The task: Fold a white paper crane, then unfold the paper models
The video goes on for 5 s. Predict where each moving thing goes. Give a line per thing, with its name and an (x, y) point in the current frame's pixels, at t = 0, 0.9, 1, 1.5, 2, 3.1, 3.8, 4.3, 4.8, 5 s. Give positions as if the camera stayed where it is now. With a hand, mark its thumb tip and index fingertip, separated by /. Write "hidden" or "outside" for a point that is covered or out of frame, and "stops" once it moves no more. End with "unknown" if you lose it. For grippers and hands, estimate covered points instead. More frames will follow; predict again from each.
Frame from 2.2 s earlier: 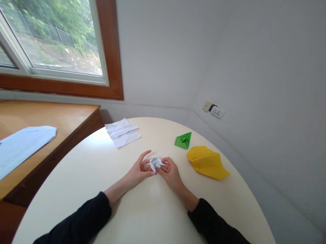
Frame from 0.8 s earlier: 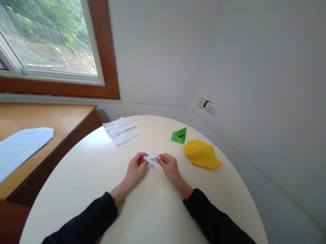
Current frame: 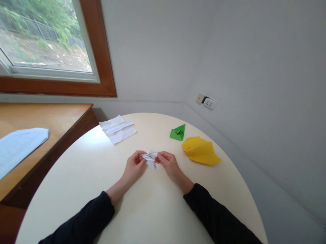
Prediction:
white paper crane: (150, 159) (149, 166) (149, 167) (148, 165) (147, 164) (147, 163) (148, 167) stops
left hand: (149, 158)/(147, 155) (150, 167)/(152, 163) (149, 167)/(151, 164) (148, 167)/(149, 163) (147, 165)/(151, 160) (148, 163)/(150, 160) (149, 163)/(150, 164) stops
right hand: (157, 155)/(156, 158) (152, 160)/(153, 164) stops

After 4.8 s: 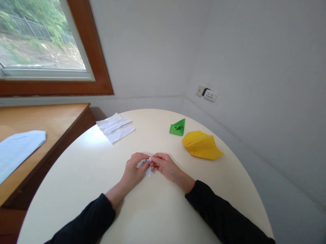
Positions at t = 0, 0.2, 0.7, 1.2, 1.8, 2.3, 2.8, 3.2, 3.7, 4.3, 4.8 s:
white paper crane: (147, 165) (146, 165) (146, 165) (146, 161) (148, 157) (146, 160) (147, 161) stops
left hand: (149, 160)/(150, 160) (149, 161)/(151, 161) (149, 160)/(151, 162) (147, 156)/(148, 158) (147, 155)/(147, 148) (150, 158)/(151, 154) (152, 160)/(154, 158) (154, 162)/(155, 155) (154, 161)/(155, 157) (156, 161)/(156, 162) (155, 161)/(156, 159)

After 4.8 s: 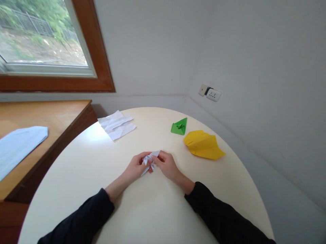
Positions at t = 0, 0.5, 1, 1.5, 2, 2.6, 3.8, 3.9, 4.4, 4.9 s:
white paper crane: (151, 160) (151, 161) (151, 160) (154, 157) (192, 158) (225, 151) (225, 163) stops
left hand: (156, 159)/(157, 158) (156, 160)/(157, 161) (157, 161)/(157, 162) (154, 161)/(155, 151) (149, 156)/(152, 152) (150, 157)/(152, 154) (134, 151)/(136, 151) (130, 153)/(133, 152) (117, 229)/(130, 176) outside/(133, 181)
right hand: (152, 157)/(152, 160) (152, 156)/(153, 161) (152, 156)/(153, 160) (156, 152)/(157, 156) (193, 155)/(194, 160) (225, 155)/(229, 155) (314, 173)/(322, 170) (312, 159)/(316, 153) (177, 222)/(160, 174) (189, 235)/(161, 174)

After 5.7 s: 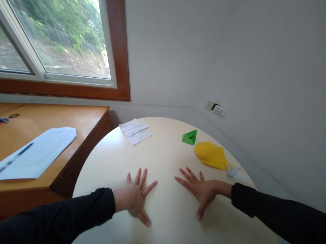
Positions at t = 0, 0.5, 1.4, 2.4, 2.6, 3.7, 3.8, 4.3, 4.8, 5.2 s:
left hand: (151, 235)/(156, 181) (149, 231)/(156, 181) (150, 238)/(157, 179) (147, 234)/(156, 177) (146, 232)/(156, 176) (150, 240)/(158, 178) (150, 240)/(158, 179) (158, 202)/(156, 181) (154, 197)/(154, 181) (153, 197)/(154, 182)
right hand: (202, 226)/(176, 177) (200, 225)/(175, 176) (194, 229)/(175, 176) (192, 227)/(172, 177) (192, 232)/(171, 176) (193, 235)/(172, 176) (194, 236)/(172, 176) (181, 202)/(173, 174) (200, 157)/(202, 144) (202, 155)/(203, 144)

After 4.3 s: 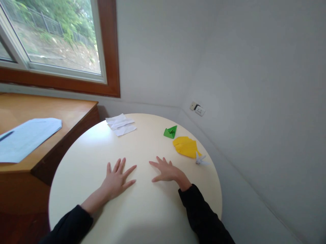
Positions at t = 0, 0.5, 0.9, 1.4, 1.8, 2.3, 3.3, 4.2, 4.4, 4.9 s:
yellow folded paper model: (186, 147) (186, 147) (187, 147) (182, 145) (165, 141) (151, 154) (144, 153) (142, 149) (140, 148) (142, 150)
left hand: (134, 181)/(135, 166) (131, 177)/(133, 166) (130, 177)/(133, 166) (129, 177)/(133, 167) (129, 177)/(132, 167) (128, 171)/(129, 165) (138, 144)/(139, 145) (135, 139)/(134, 143) (134, 139)/(134, 142) (135, 140)/(136, 142)
right hand: (153, 181)/(151, 160) (175, 147)/(179, 137) (178, 146)/(180, 137) (175, 144)/(175, 136) (173, 140)/(174, 130) (161, 150)/(158, 147) (156, 141)/(151, 140) (154, 140)/(157, 137) (154, 141)/(155, 138) (155, 139)/(154, 140)

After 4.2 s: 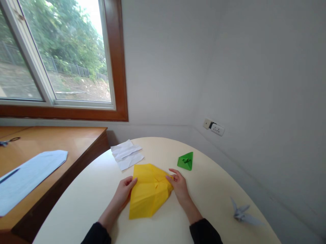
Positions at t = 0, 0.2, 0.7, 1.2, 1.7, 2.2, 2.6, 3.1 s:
right hand: (165, 176)/(168, 170) (166, 178)/(166, 171) (166, 176)/(165, 175) (171, 173)/(168, 174) (164, 184)/(164, 171) (167, 192)/(169, 166) (170, 195)/(171, 169) (169, 182)/(173, 169)

